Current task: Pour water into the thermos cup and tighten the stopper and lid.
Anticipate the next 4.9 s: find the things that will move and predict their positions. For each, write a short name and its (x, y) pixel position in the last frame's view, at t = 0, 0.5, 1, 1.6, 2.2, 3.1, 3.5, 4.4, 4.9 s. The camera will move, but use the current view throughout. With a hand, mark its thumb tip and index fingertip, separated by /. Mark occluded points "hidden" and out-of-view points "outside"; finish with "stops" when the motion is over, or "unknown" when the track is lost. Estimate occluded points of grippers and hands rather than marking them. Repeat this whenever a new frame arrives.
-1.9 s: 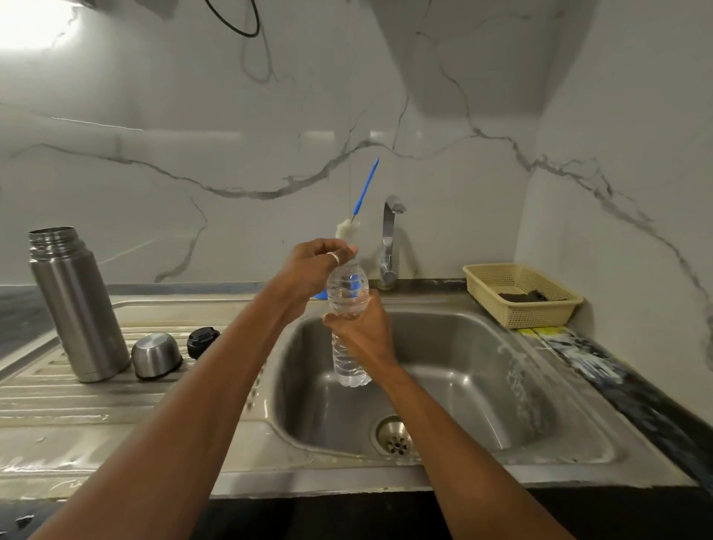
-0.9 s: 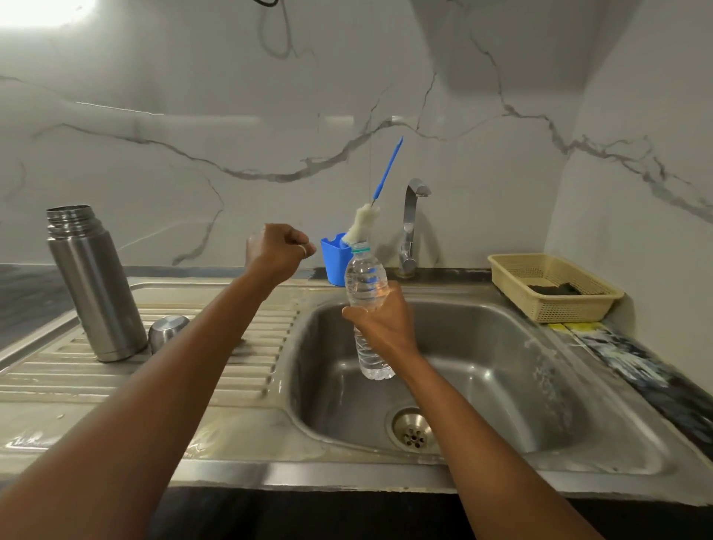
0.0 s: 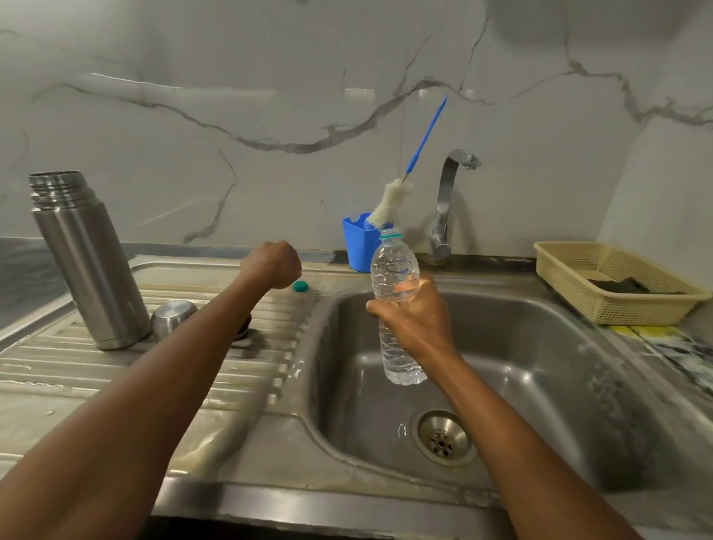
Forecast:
clear plastic water bottle: (399, 307) (397, 309) (398, 312) (389, 310) (434, 301) (470, 295) (523, 264) (490, 230) (490, 226)
steel thermos body: (89, 263) (89, 263) (89, 263) (98, 264) (259, 172) (392, 319) (392, 327) (394, 335) (397, 335)
left hand: (290, 267)/(294, 272) (256, 254)/(247, 241) (140, 254)/(61, 238) (132, 250)/(59, 244) (300, 160)/(233, 148) (416, 325)/(380, 298) (412, 338)/(387, 304) (419, 343)/(394, 306) (422, 343)/(397, 306)
right hand: (371, 304)/(385, 296) (369, 309)/(381, 299) (369, 313)/(383, 302) (359, 310)/(377, 297) (404, 295)/(427, 277) (439, 311)/(466, 269) (511, 275)/(488, 233) (487, 239)/(444, 220) (486, 236)/(447, 218)

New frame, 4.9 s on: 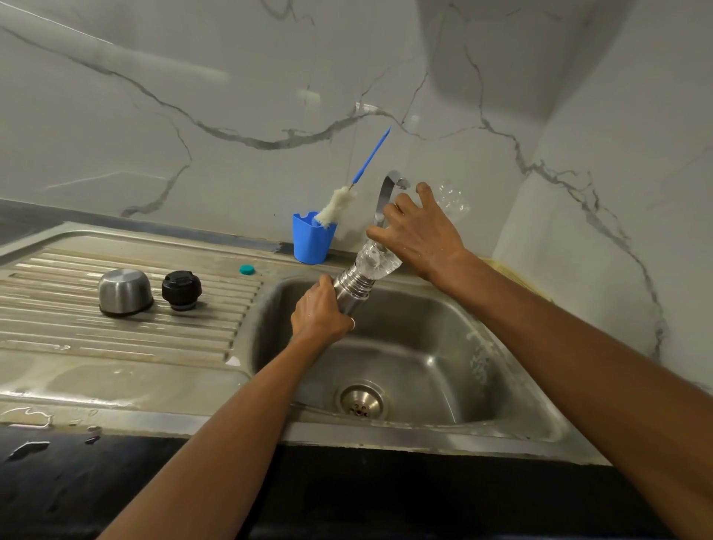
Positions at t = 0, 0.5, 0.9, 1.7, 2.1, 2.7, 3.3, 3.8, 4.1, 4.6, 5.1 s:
clear plastic water bottle: (410, 234) (413, 229) (418, 229) (420, 220) (417, 220) (420, 218) (416, 213) (413, 208) (410, 207) (423, 249) (410, 293)
right hand: (406, 241)/(380, 223) (412, 237)/(384, 217) (418, 236)/(390, 216) (422, 228)/(393, 208) (420, 228)/(393, 207) (423, 225)/(398, 208) (418, 214)/(392, 200) (415, 218)/(389, 206) (413, 217)/(386, 205) (419, 280)/(431, 235) (380, 297)/(415, 287)

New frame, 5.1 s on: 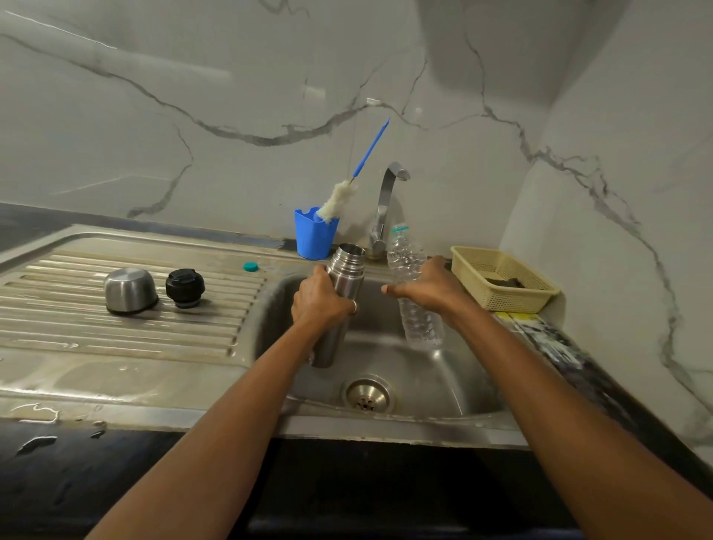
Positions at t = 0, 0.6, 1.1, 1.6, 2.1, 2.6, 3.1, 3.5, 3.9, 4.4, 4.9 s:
clear plastic water bottle: (413, 286) (372, 234) (245, 201) (222, 215) stops
steel thermos body: (336, 305) (297, 207) (160, 209) (153, 236) (141, 239) (117, 246) (197, 252) (318, 283) (337, 308) (332, 316) (332, 317)
black thermos stopper: (185, 287) (185, 287) (185, 287) (185, 287) (185, 287) (182, 292) (248, 211) (368, 178) (352, 229) (345, 254) (343, 258)
left hand: (355, 307)/(330, 280) (341, 208)/(302, 182) (205, 210)/(181, 191) (177, 242)/(172, 215) (168, 244)/(163, 217) (141, 250)/(135, 216) (233, 252)/(211, 226) (348, 280)/(319, 255) (358, 306)/(329, 279) (353, 315)/(330, 287) (354, 316)/(328, 286)
right hand: (383, 290)/(419, 280) (345, 234)/(390, 209) (219, 198)/(277, 183) (200, 216)/(241, 202) (198, 232)/(247, 209) (165, 293)/(176, 266) (240, 217)/(255, 198) (360, 185)/(367, 163) (354, 242)/(345, 217) (357, 265)/(332, 242) (323, 253)/(331, 238)

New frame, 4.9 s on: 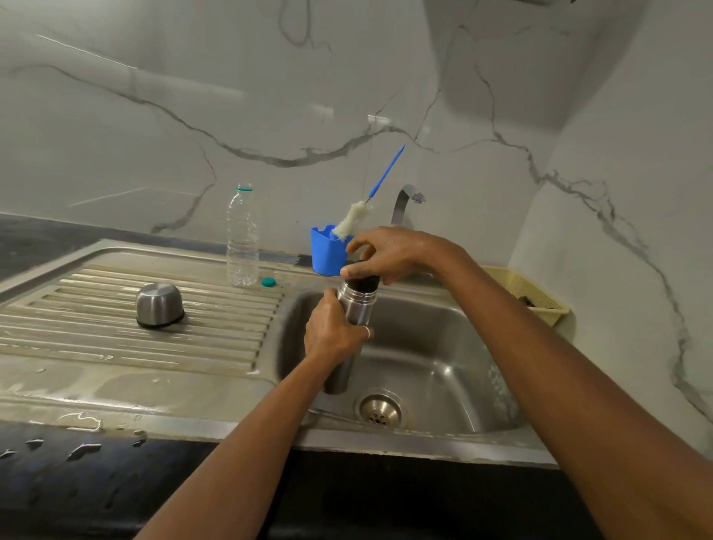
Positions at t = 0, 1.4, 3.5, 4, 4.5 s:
steel thermos cup lid: (159, 305) (159, 305) (159, 305) (163, 307) (324, 233)
right hand: (343, 272)/(349, 257) (337, 272)/(363, 273) (171, 292)/(174, 269) (155, 301)/(137, 288) (320, 242)/(299, 220)

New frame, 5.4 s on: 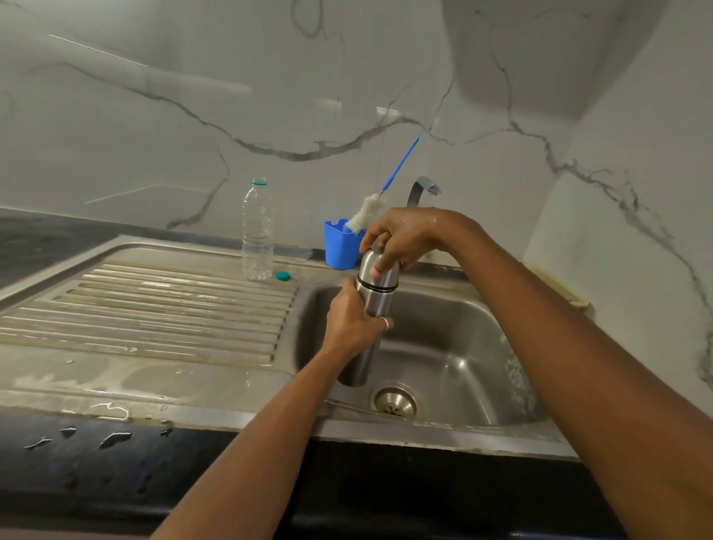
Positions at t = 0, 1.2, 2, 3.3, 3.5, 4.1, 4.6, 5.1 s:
right hand: (371, 271)/(362, 254) (388, 281)/(360, 267) (376, 274)/(369, 262) (374, 269)/(378, 263) (358, 243)/(399, 261) (362, 253)/(395, 266) (356, 264)/(373, 258) (372, 248)/(384, 255)

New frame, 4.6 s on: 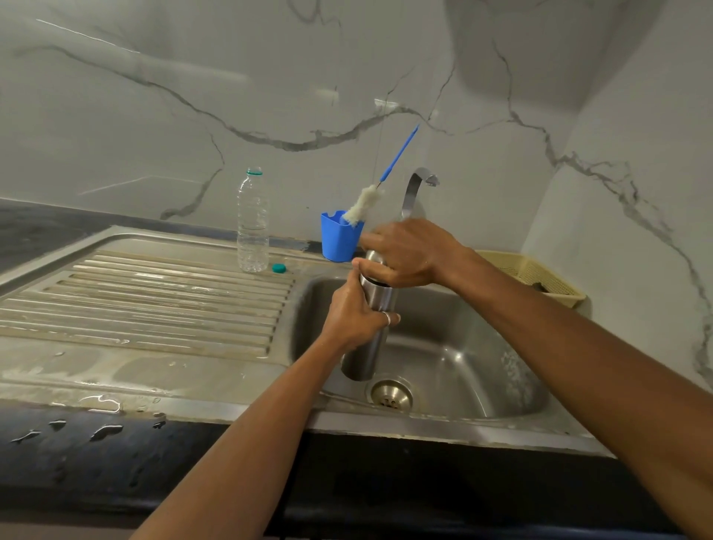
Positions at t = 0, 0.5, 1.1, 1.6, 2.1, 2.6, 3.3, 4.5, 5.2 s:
small teal bottle cap: (278, 267) (278, 267) (278, 267) (278, 267) (278, 267) (278, 267) (278, 267) hidden (286, 248)
steel thermos body: (367, 322) (360, 317) (361, 312) (365, 310) (365, 278) (229, 217) (205, 238) (198, 237) (198, 237)
steel thermos cup lid: (378, 267) (377, 268) (380, 264) (368, 249) (378, 218) (236, 135) (204, 168) (193, 165) (193, 165)
left hand: (400, 316)/(372, 272) (390, 313)/(363, 272) (391, 304)/(364, 271) (391, 300)/(360, 270) (399, 277)/(364, 243) (245, 211)/(224, 195) (216, 233)/(205, 215) (280, 215)/(250, 186) (271, 203)/(234, 179)
right hand: (353, 256)/(371, 249) (370, 239)/(382, 246) (355, 219)/(389, 243) (363, 356)/(360, 318) (358, 316)/(355, 289) (204, 255)/(225, 237) (181, 273)/(199, 257) (299, 252)/(297, 262) (288, 251)/(287, 247)

